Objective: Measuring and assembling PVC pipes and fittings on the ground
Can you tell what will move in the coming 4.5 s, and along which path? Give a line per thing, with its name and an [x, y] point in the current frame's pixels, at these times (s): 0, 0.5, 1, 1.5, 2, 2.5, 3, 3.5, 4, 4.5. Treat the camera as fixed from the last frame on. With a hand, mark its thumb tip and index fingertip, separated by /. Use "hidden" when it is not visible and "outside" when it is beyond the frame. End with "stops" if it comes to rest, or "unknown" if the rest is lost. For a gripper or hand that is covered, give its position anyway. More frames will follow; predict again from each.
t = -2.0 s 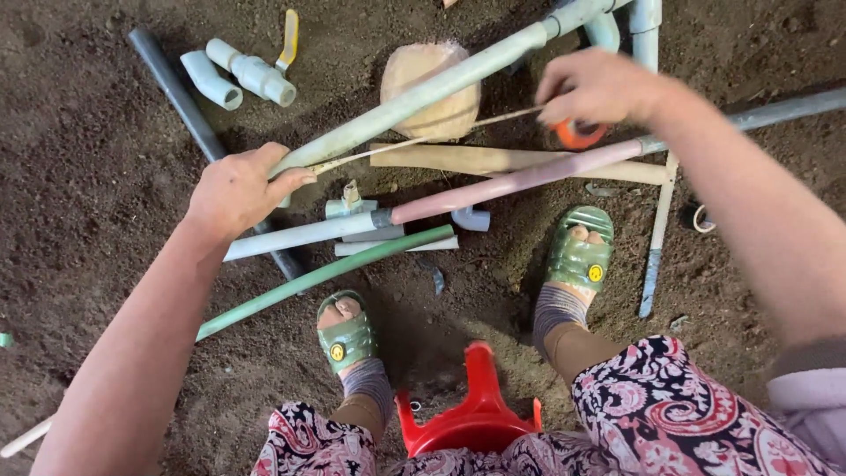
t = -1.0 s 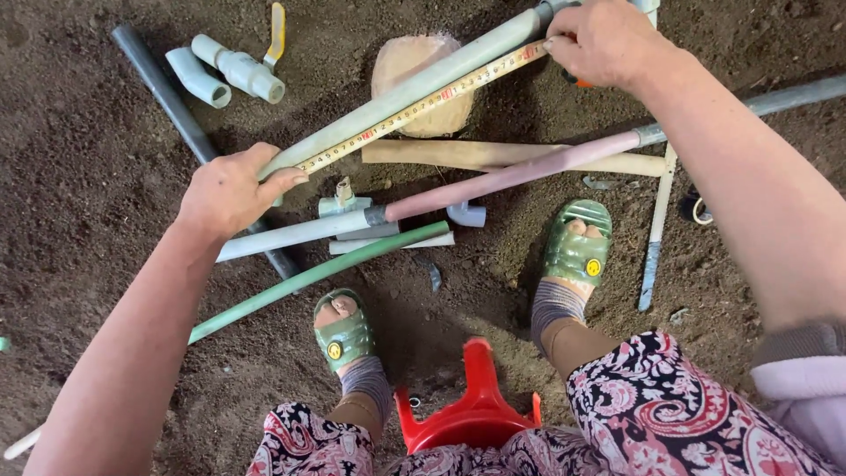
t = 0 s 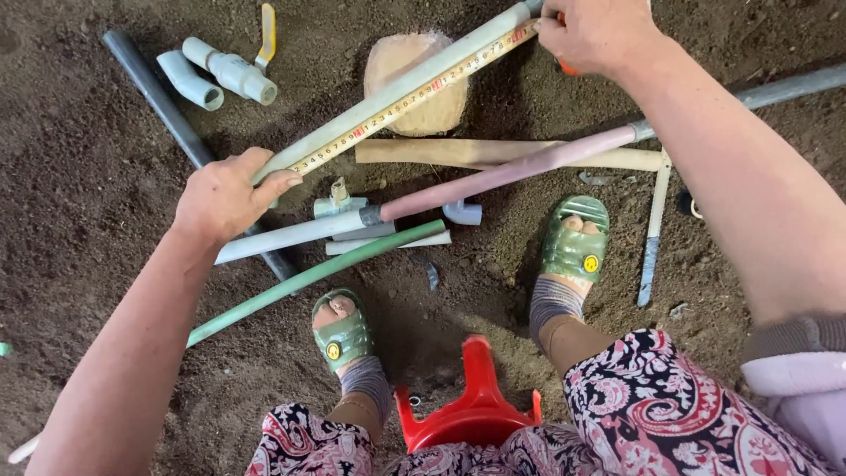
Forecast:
orange tape measure: [570, 66] [600, 74] [601, 175] [583, 223] [577, 251] [548, 219] [541, 215] [512, 224] [499, 213] [487, 207]
pale blue L-shaped PVC pipe: [443, 61] [442, 56] [429, 42] [451, 4] stops
long blue, pink and grey jointed pipe: [751, 98] [751, 98] [751, 98] [656, 140] [667, 146] [657, 139] [653, 141] [717, 123] [728, 122] [750, 96]
left hand: [294, 179]/[262, 178] [300, 153]/[269, 157] [242, 157]/[208, 116] [184, 258]/[193, 265] [148, 230]/[165, 225] [103, 193]/[80, 169] [25, 219]/[90, 176] [84, 198]/[81, 181] [73, 203]/[69, 178] [69, 208]/[65, 180]
right hand: [561, 21]/[574, 42] [576, 16]/[587, 41] [578, 137]/[578, 149] [543, 190]/[551, 204] [529, 226]/[541, 246] [492, 191]/[509, 213] [489, 181]/[503, 203] [475, 188]/[485, 201] [470, 178]/[462, 176] [460, 172]/[457, 176]

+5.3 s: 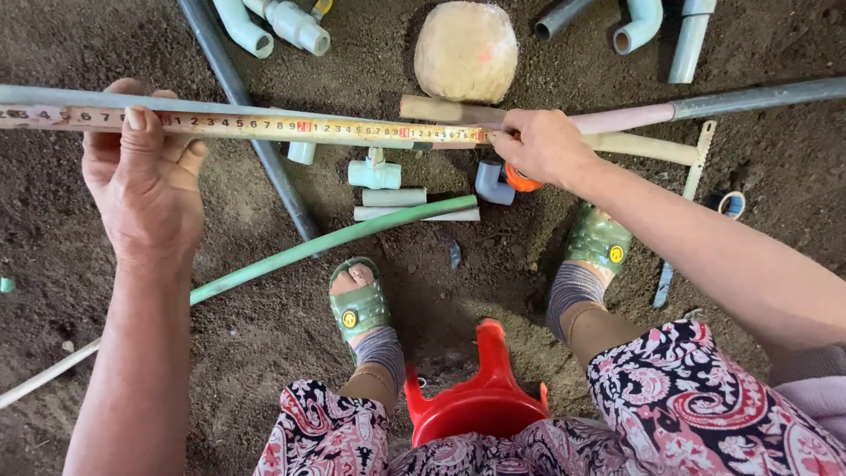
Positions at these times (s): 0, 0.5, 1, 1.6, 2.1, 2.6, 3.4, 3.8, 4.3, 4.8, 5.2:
orange tape measure: [522, 177] [536, 168] [547, 164] [504, 177] [643, 167] [716, 157] [733, 147] [726, 141] [693, 157] [725, 139] [726, 133]
long blue, pink and grey jointed pipe: [793, 94] [794, 92] [806, 90] [795, 86] [716, 75] [671, 79] [663, 81] [666, 82] [678, 86] [692, 73] [693, 82]
left hand: [138, 112]/[134, 90] [137, 114]/[138, 98] [136, 107]/[139, 95] [400, 166]/[391, 143] [334, 126]/[334, 124] [299, 124]/[302, 115] [302, 129]/[303, 117] [289, 120]/[299, 112] [294, 126]/[293, 127] [276, 125]/[284, 123] [273, 121]/[277, 124]
right hand: [498, 137]/[500, 146] [505, 132]/[493, 132] [517, 130]/[504, 134] [468, 135]/[451, 134] [605, 132]/[592, 143] [680, 120]/[675, 119] [693, 113]/[681, 111] [692, 108]/[680, 110] [664, 115]/[655, 123] [691, 102]/[694, 108] [685, 90]/[695, 94]

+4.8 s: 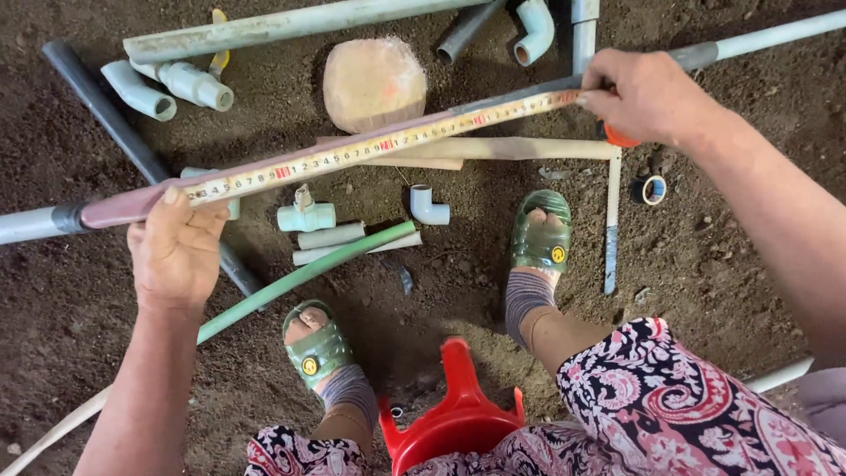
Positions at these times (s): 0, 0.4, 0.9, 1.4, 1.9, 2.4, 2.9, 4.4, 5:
orange tape measure: [621, 135] [622, 129] [607, 136] [564, 146] [554, 152] [541, 157] [538, 160] [492, 261] [473, 258]
long blue, pink and grey jointed pipe: [571, 85] [576, 92] [570, 96] [545, 89] [538, 91] [529, 98] stops
left hand: [179, 193]/[187, 190] [176, 189]/[180, 192] [186, 189]/[194, 189] [132, 175]/[150, 178] [133, 175]/[147, 178] [132, 176]/[144, 179] [148, 181]/[161, 182] [299, 189]/[305, 188] [292, 196]/[293, 201]
right hand: [585, 105]/[590, 110] [578, 95]/[589, 97] [572, 100]/[579, 102] [542, 110]/[550, 114] [534, 115]/[544, 117] [518, 125]/[529, 129] [524, 130]/[527, 126] [461, 243]/[459, 238] [456, 253]/[450, 248]

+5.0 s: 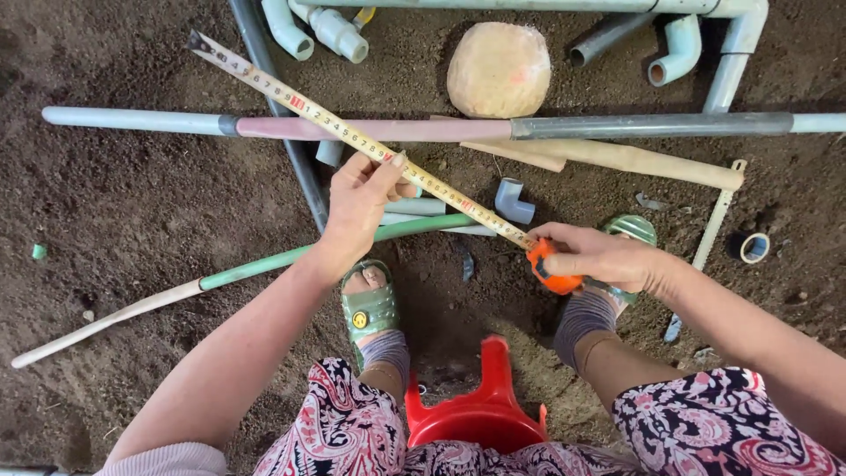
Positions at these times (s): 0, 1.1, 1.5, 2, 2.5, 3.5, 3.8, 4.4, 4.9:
orange tape measure: [555, 266] [540, 268] [542, 267] [543, 267] [544, 266] [544, 262] [548, 243] [517, 189] [517, 189]
long blue, pink and grey jointed pipe: [654, 126] [654, 126] [654, 126] [654, 126] [654, 126] [654, 126] [654, 126] [654, 126] [662, 141]
left hand: [403, 160]/[400, 165] [464, 214]/[463, 219] [445, 186]/[442, 200] [453, 203]/[446, 209] [444, 198]/[440, 195] [448, 208]/[446, 207] [452, 218]/[443, 218] [399, 177]/[393, 143] [336, 182]/[320, 152]
right hand: [538, 257]/[526, 251] [521, 272]/[517, 243] [521, 269]/[521, 241] [523, 269]/[522, 240] [524, 271]/[524, 240] [524, 270]/[527, 235] [530, 243]/[543, 216] [738, 99]/[785, 79] outside

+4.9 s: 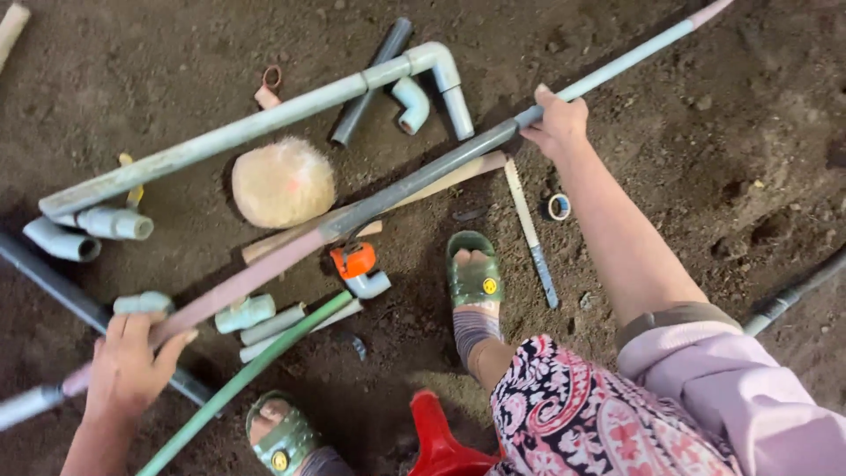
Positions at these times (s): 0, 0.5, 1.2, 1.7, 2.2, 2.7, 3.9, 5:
long blue, pink and grey jointed pipe: [430, 173] [396, 97] [418, 79] stops
tan pipe with red interior: [379, 206] [379, 206] [379, 206] [391, 201] [371, 228] [270, 168] outside outside
left hand: [191, 339]/[161, 320] [184, 312]/[159, 280] [204, 270]/[177, 237] [233, 288]/[221, 278] [299, 300]/[273, 259] [264, 281]/[240, 248] [102, 213]/[96, 156] [110, 189]/[87, 141]
right hand: [543, 87]/[554, 95] [555, 6]/outside [409, 153]/[407, 145] [444, 194]/[432, 174] [410, 211]/[403, 212] [349, 207]/[356, 181] outside outside

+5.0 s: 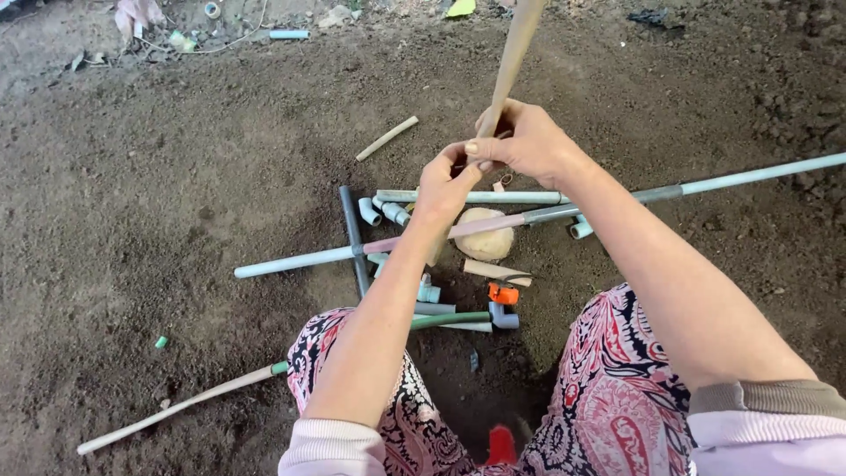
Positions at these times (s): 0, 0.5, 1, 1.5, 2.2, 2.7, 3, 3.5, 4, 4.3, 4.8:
tan pipe with red interior: [489, 123] [486, 131] [489, 129] [489, 136] [491, 137] [489, 138] [490, 141] [490, 145] stops
right hand: [464, 152]/[479, 133] [464, 159]/[479, 140] [473, 147]/[483, 118] [473, 152]/[482, 129] [471, 155]/[483, 138] [472, 157]/[483, 136] [482, 140]/[490, 115] [475, 155]/[487, 132] [476, 152]/[490, 134] [475, 158]/[489, 136] [472, 161]/[487, 135]

